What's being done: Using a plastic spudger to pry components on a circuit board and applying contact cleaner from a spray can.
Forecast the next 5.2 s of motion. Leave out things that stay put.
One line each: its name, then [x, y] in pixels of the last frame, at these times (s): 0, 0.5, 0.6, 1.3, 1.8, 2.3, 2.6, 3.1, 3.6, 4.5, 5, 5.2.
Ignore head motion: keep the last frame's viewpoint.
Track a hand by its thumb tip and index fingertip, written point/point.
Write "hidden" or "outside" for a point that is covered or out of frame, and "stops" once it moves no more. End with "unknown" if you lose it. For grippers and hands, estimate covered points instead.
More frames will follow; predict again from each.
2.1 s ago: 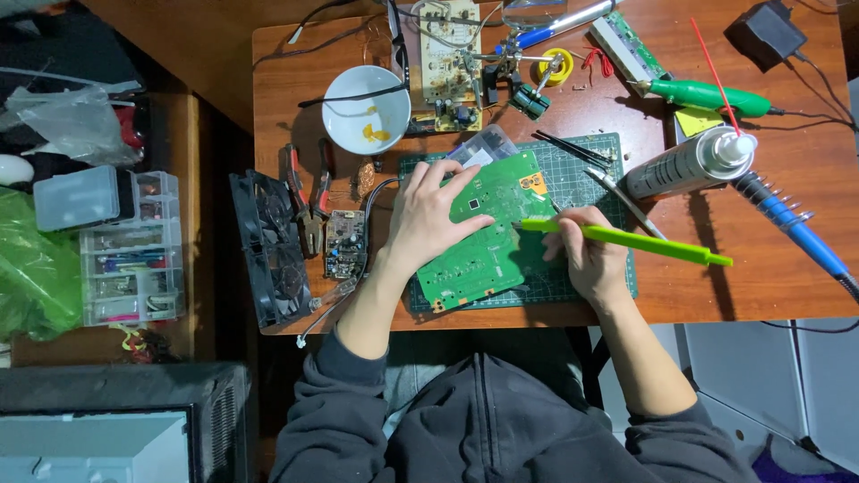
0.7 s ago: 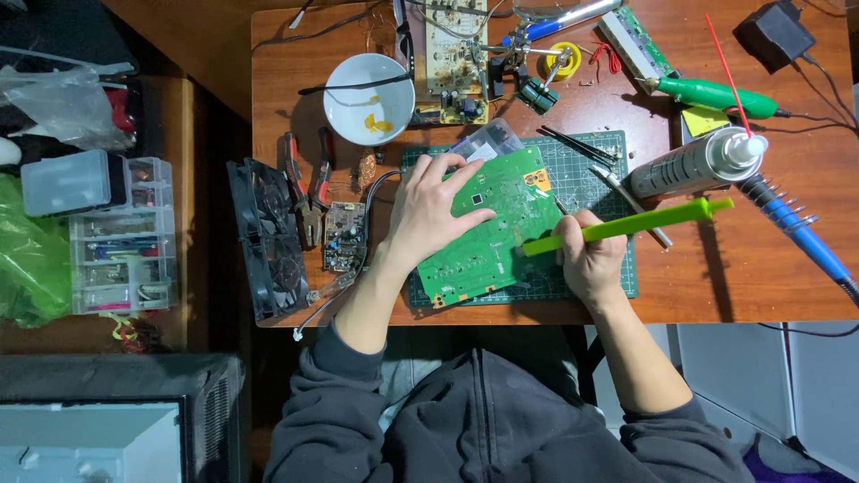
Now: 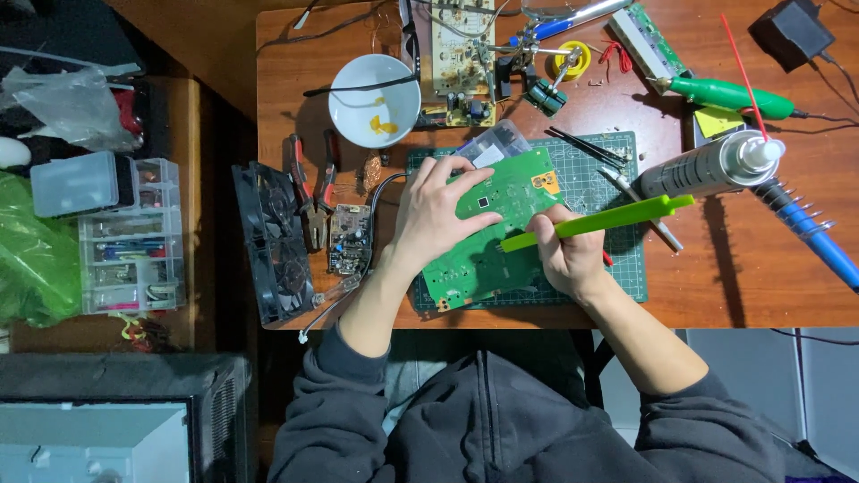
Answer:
long lime-green plastic brush tool: [596, 223] [608, 220] [613, 219] [599, 228] [610, 236] [622, 237] [621, 234] [620, 255] [611, 244] [619, 252] [608, 247] [604, 249]
right hand: [542, 218]/[530, 233] [553, 214]/[539, 229] [560, 213]/[543, 228] [533, 218]/[529, 231] [549, 218]/[541, 239] [558, 219]/[550, 245] [563, 214]/[552, 237] [563, 227]/[557, 238] [557, 224]/[554, 242] [567, 224]/[559, 241] [547, 229]/[539, 239] [543, 230]/[536, 241]

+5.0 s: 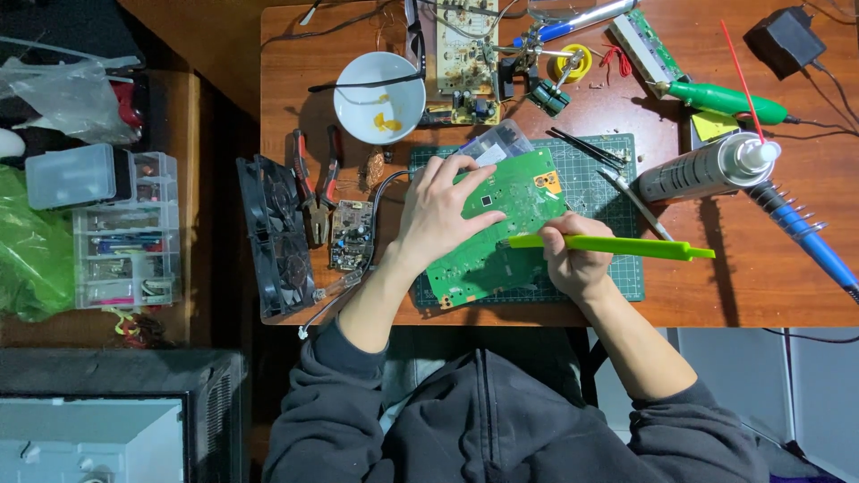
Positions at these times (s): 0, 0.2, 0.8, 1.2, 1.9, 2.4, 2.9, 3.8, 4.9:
long lime-green plastic brush tool: [608, 246] [604, 247] [612, 263] [598, 255] [602, 255] [601, 257] [681, 214] [674, 229] [674, 228]
left hand: [500, 215]/[491, 172] [500, 215]/[491, 172] [500, 213]/[492, 172] [502, 214]/[492, 172] [500, 214]/[490, 171] [499, 214]/[492, 171] [502, 219]/[500, 172] [505, 239]/[527, 186] [502, 242]/[525, 182]
right hand: [549, 227]/[541, 237] [545, 228]/[537, 239] [554, 234]/[545, 246] [540, 232]/[534, 242] [544, 235]/[535, 240] [551, 232]/[547, 241] [625, 196]/[596, 217] [609, 203]/[589, 224] [609, 205]/[587, 225]

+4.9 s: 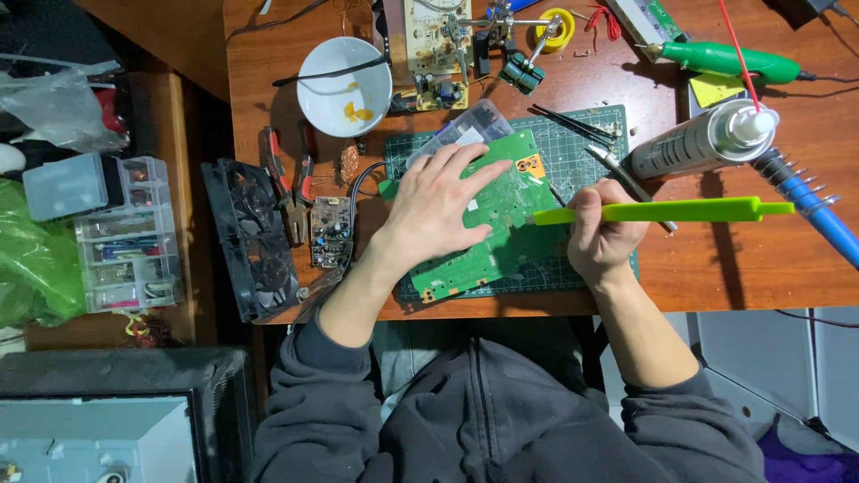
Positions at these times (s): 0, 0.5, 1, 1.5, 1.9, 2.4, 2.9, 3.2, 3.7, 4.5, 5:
left hand: [483, 232]/[503, 168] [478, 226]/[497, 168] [483, 232]/[500, 170] [484, 230]/[505, 161] [484, 231]/[500, 155] [483, 231]/[503, 155] [487, 214]/[502, 166] [504, 231]/[509, 179] [489, 230]/[481, 217] [489, 237]/[488, 223] [490, 235]/[489, 223]

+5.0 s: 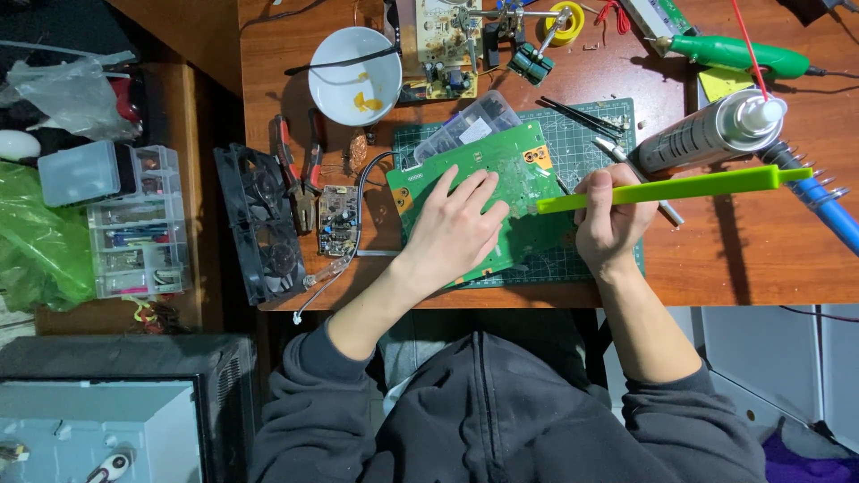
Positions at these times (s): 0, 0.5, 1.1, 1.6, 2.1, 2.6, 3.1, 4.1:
long lime-green plastic brush tool: [672, 189] [672, 188] [676, 189] [675, 187] [666, 182] [658, 183] [657, 183] [622, 205]
left hand: [497, 225]/[495, 213] [497, 223]/[494, 213] [495, 224]/[511, 187] [497, 224]/[517, 183] [495, 224]/[520, 183] [491, 226]/[520, 181] [496, 221]/[517, 177] [473, 194]/[457, 160]
right hand: [602, 173]/[575, 192] [603, 171]/[576, 193] [605, 174]/[578, 193] [605, 173]/[576, 193] [599, 172]/[572, 191] [593, 174]/[567, 195] [588, 175]/[567, 194] [553, 191]/[546, 212]

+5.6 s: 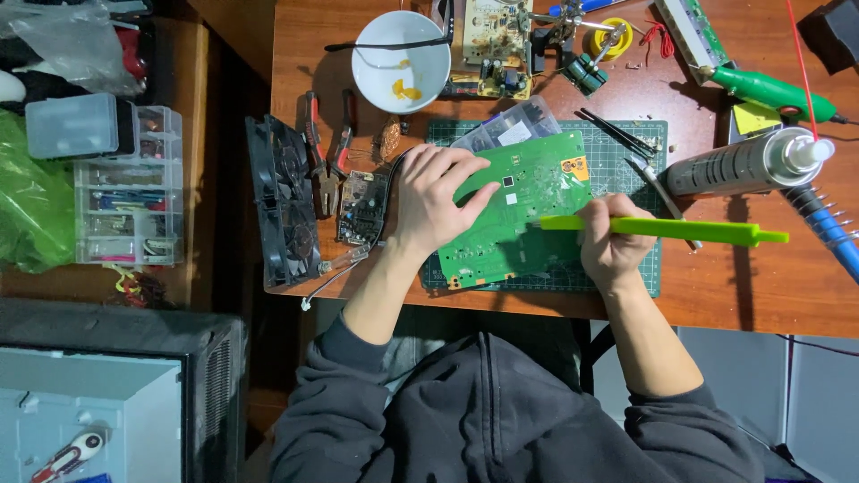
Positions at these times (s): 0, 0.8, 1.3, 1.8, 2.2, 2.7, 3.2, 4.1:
long lime-green plastic brush tool: [663, 228] [643, 232] [662, 219] [626, 228] [634, 223] [640, 218] [641, 221] [630, 209]
right hand: [594, 201]/[582, 229] [572, 205]/[560, 226] [601, 196]/[580, 223] [557, 215]/[553, 244] [576, 212]/[566, 237] [588, 206]/[575, 235] [588, 203]/[573, 230] [581, 204]/[572, 236]

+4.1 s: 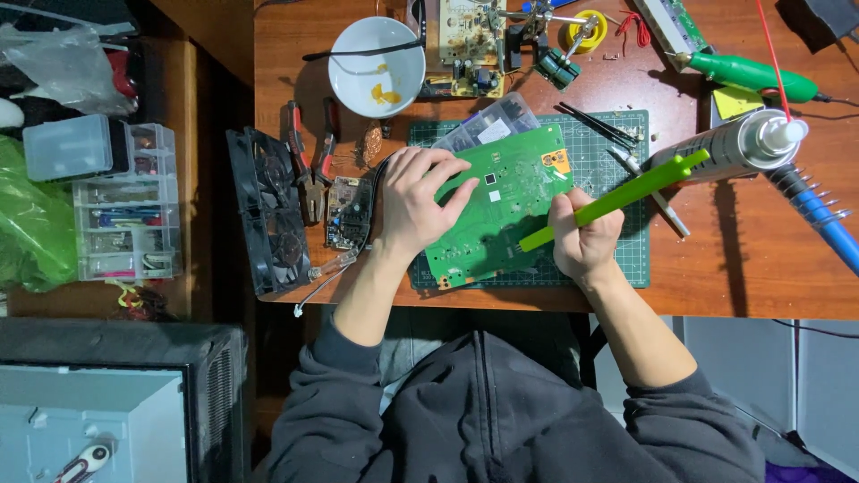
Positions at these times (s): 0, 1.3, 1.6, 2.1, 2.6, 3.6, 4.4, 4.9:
long lime-green plastic brush tool: [613, 200] [692, 190] [685, 202] [658, 195] [632, 239] stops
left hand: [471, 176]/[467, 167] [514, 228]/[530, 171] [514, 244]/[533, 180] [507, 236]/[529, 179] [506, 239]/[521, 185] stops
right hand: [564, 198]/[557, 231] [633, 174]/[599, 191] [623, 176]/[594, 191] [590, 178]/[573, 195] [577, 221]/[557, 238] [580, 228]/[558, 249] [583, 223]/[556, 236] [577, 220]/[556, 232]

